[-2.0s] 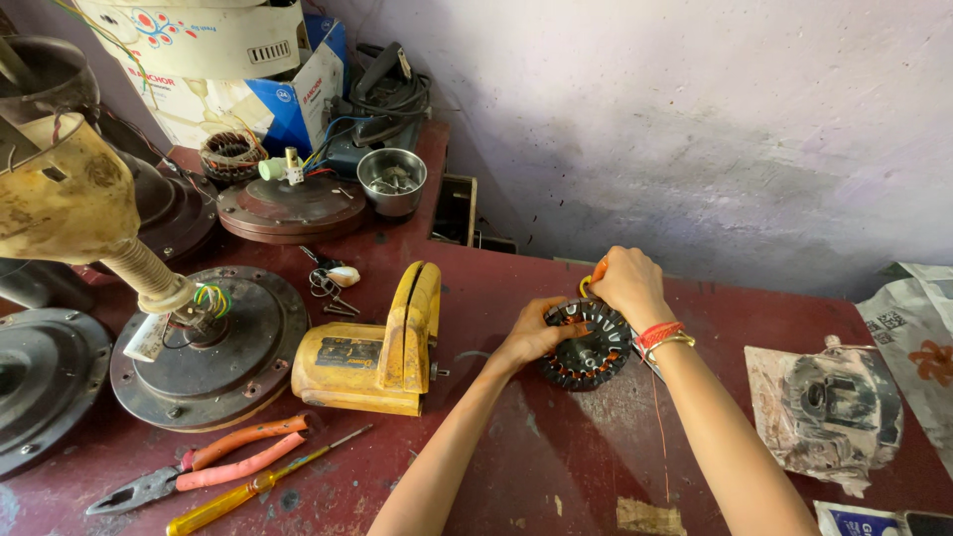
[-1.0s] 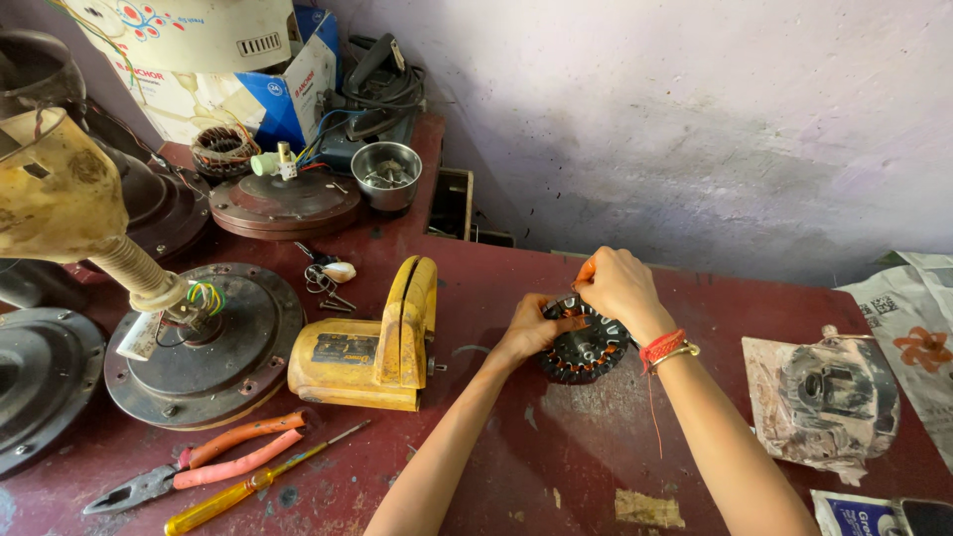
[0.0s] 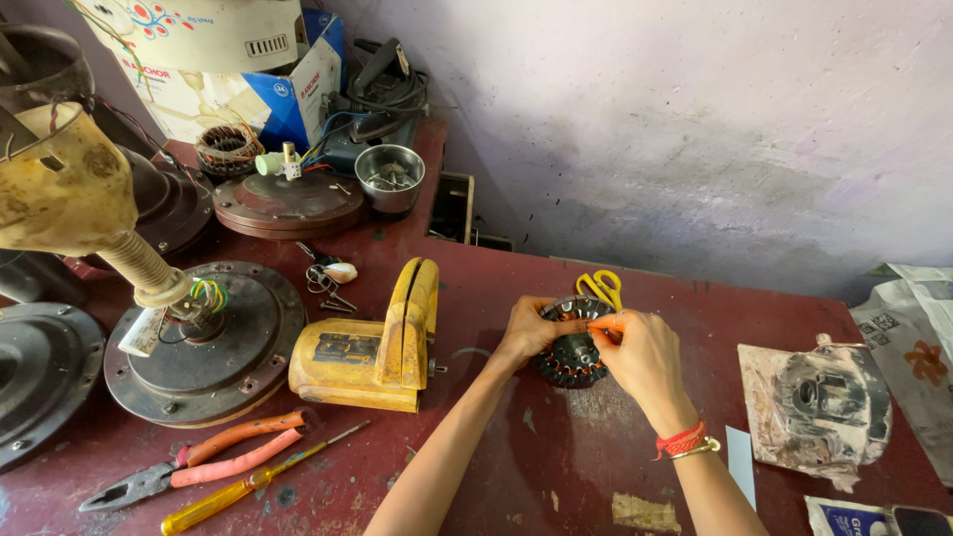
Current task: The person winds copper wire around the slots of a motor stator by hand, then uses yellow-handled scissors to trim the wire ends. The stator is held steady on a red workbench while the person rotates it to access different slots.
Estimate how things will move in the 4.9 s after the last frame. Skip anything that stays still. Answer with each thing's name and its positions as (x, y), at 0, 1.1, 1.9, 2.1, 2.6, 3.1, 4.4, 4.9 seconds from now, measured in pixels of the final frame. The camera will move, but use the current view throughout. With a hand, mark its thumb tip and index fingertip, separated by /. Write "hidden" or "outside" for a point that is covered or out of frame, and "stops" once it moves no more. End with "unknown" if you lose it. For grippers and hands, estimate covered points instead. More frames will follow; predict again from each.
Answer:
thin copper wire: hidden hidden hidden hidden (705, 414) (690, 447) (660, 451) (645, 446)
right hand: (596, 330)/(595, 320) (604, 339)/(604, 331) (596, 355)/(596, 352) (598, 356)/(599, 349) (648, 319)/(651, 313) (642, 263)/(646, 261) (599, 272)/(605, 269) (581, 285)/(585, 280)

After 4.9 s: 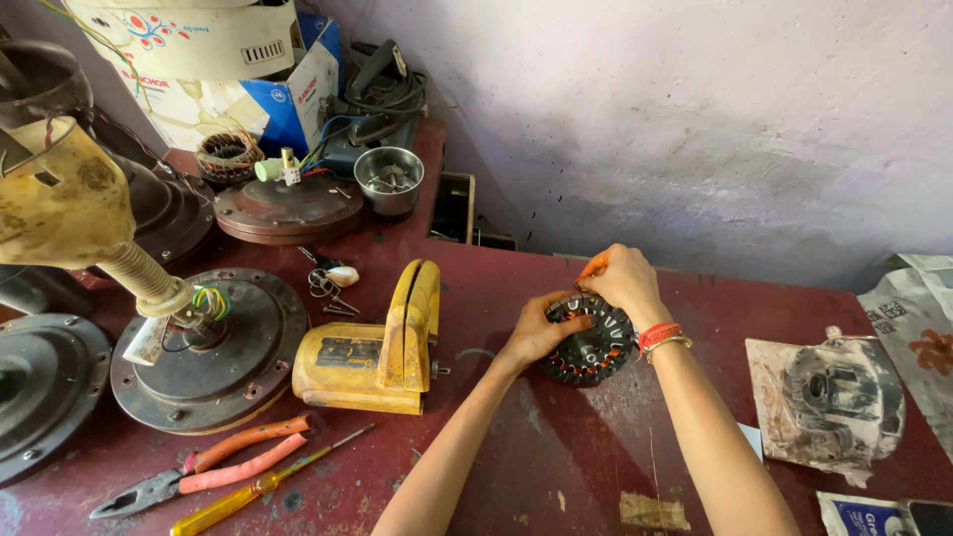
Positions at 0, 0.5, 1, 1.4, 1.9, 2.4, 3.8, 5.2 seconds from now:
thin copper wire: (651, 444) (646, 449) (654, 449) (657, 443) (654, 454) (657, 461) (688, 450) (655, 429)
right hand: (582, 282)/(586, 277) (574, 283)/(578, 276) (582, 282)/(581, 277) (584, 283)/(587, 278) (588, 282)/(589, 277) (594, 299)/(592, 292) (619, 343)/(620, 334) (595, 289)/(590, 285)

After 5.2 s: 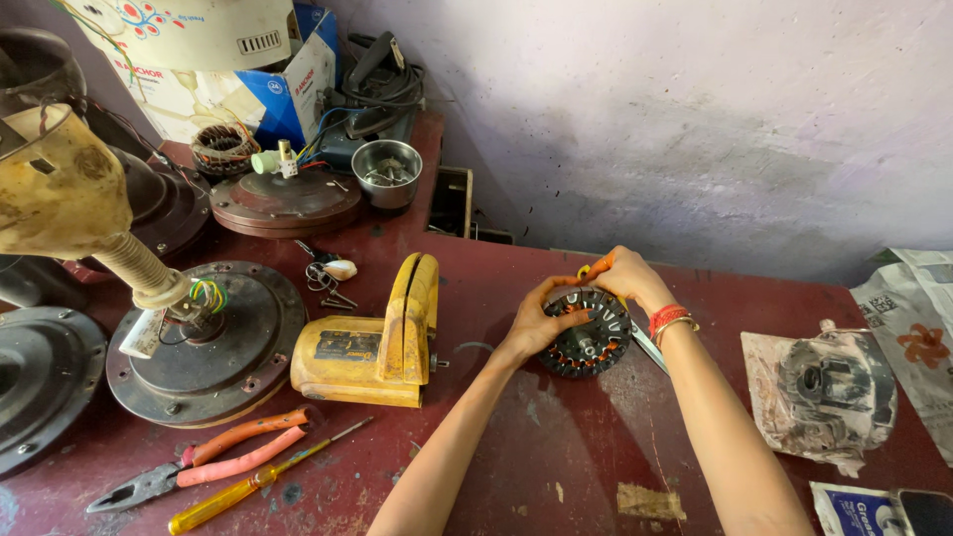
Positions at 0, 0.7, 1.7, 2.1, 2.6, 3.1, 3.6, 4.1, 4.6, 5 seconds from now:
thin copper wire: (652, 424) (649, 409) (642, 430) (649, 436) (661, 436) (699, 406) (674, 409) (654, 417) (646, 400) (644, 400)
left hand: (589, 316)/(579, 284) (587, 318)/(585, 307) (584, 318)/(583, 306) (581, 324)/(580, 291) (580, 314)/(584, 302) (582, 318)/(580, 305) (580, 314)/(581, 305) (584, 316)/(582, 307) (583, 316)/(582, 302) (583, 315)/(580, 299)
right hand: (593, 286)/(588, 282) (582, 280)/(584, 274) (590, 315)/(591, 308) (597, 327)/(594, 318) (611, 334)/(611, 327) (643, 308)/(643, 301) (619, 263)/(620, 259) (593, 283)/(595, 276) (579, 279)/(584, 272) (572, 279)/(578, 271)

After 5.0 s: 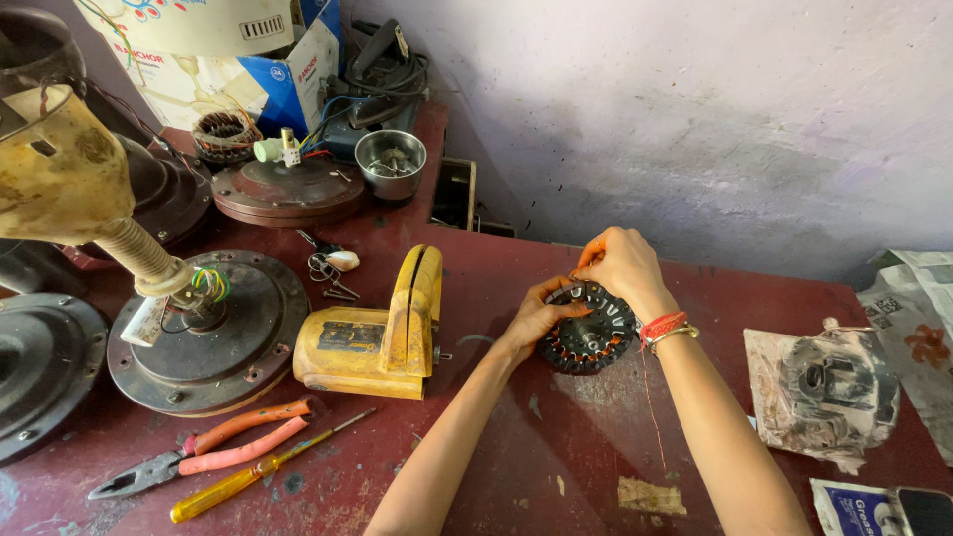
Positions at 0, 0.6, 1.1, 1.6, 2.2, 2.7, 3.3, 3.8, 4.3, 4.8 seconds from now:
thin copper wire: (649, 395) (649, 396) (666, 410) (666, 428) (662, 439) (678, 458) (706, 438) (661, 329) (717, 395) (679, 378)
right hand: (579, 273)/(585, 265) (581, 269)/(584, 265) (600, 274)/(600, 267) (598, 308)/(598, 303) (601, 310)/(598, 300) (607, 321)/(603, 315) (640, 344)/(640, 334) (686, 333)/(688, 323) (668, 247)/(671, 242) (628, 235)/(633, 230)

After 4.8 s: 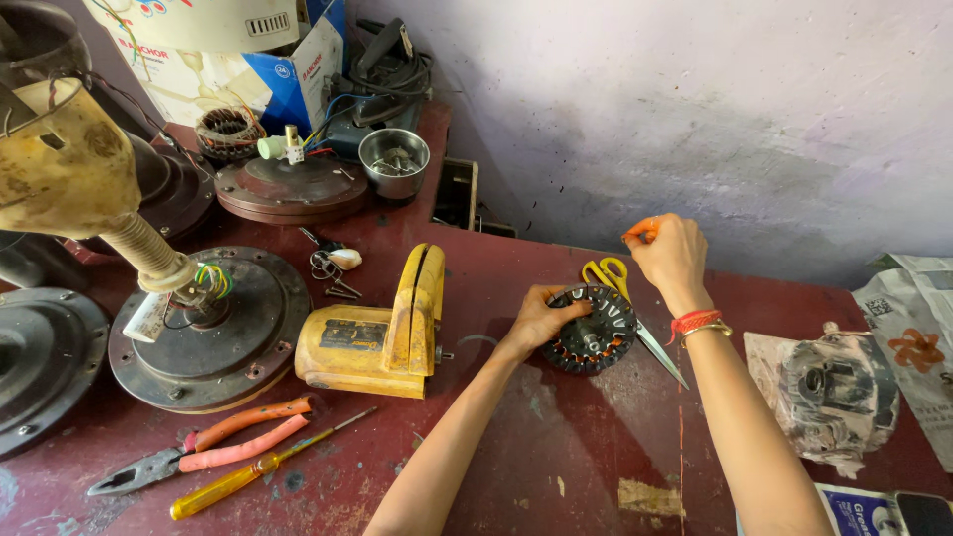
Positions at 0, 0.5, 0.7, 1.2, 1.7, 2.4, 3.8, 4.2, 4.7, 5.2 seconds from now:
yellow-handled scissors: (628, 305) (628, 305) (628, 305) (628, 305) (628, 305) (628, 305) (628, 305) (631, 307) (720, 277) (710, 357)
thin copper wire: (679, 380) (645, 427) (644, 431) (648, 421) (658, 385) (646, 391) hidden hidden hidden hidden
right hand: (629, 236)/(634, 232) (588, 284)/(586, 279) (587, 286)/(583, 280) (581, 266)/(582, 264) (594, 268)/(599, 262) (600, 296)/(603, 288) (609, 355)/(611, 350) (652, 346)/(657, 339) (697, 320)/(708, 302) (642, 327)/(650, 318)

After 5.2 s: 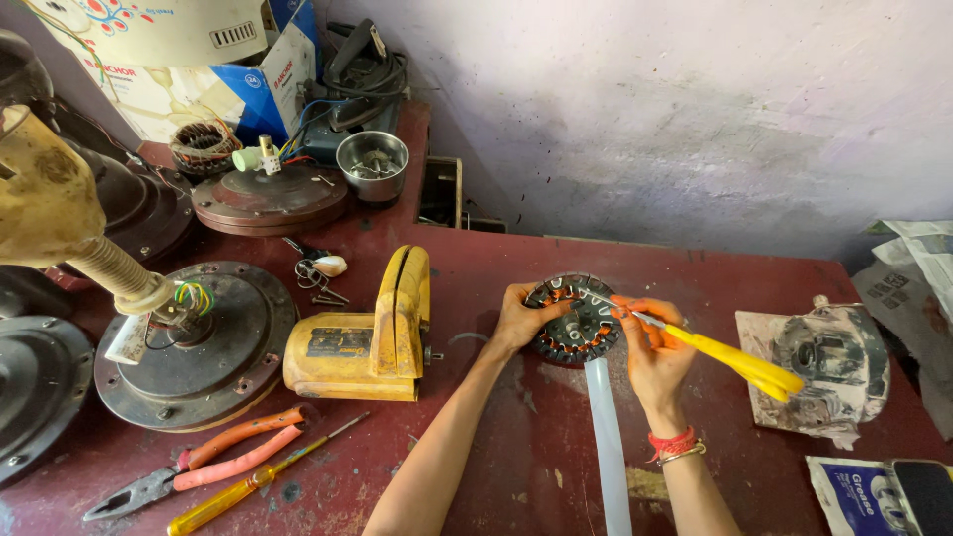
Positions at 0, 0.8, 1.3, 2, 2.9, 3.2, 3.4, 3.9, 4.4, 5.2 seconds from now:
black round motor stator: (573, 319) (574, 318) (574, 318) (573, 317) (573, 319) (577, 321) (580, 322) (584, 316) (578, 319) (593, 303)
yellow-handled scissors: (694, 341) (699, 346) (702, 337) (685, 350) (700, 334) (742, 330) (760, 328) (709, 288) (610, 312) (722, 288)
left hand: (568, 306)/(568, 297) (569, 306)/(567, 297) (568, 308)/(568, 299) (569, 305)/(569, 298) (573, 295)/(574, 292) (574, 296)/(576, 292) (577, 297)/(575, 291) (575, 307)/(554, 269) (545, 266)/(573, 258) (558, 311)/(558, 298)
right hand: (626, 314)/(633, 304) (627, 316)/(629, 300) (622, 315)/(622, 300) (621, 317)/(623, 303) (625, 310)/(624, 296) (649, 303)/(653, 291) (663, 299)/(667, 286) (648, 305)/(633, 301) (562, 348)/(581, 338) (650, 301)/(647, 295)

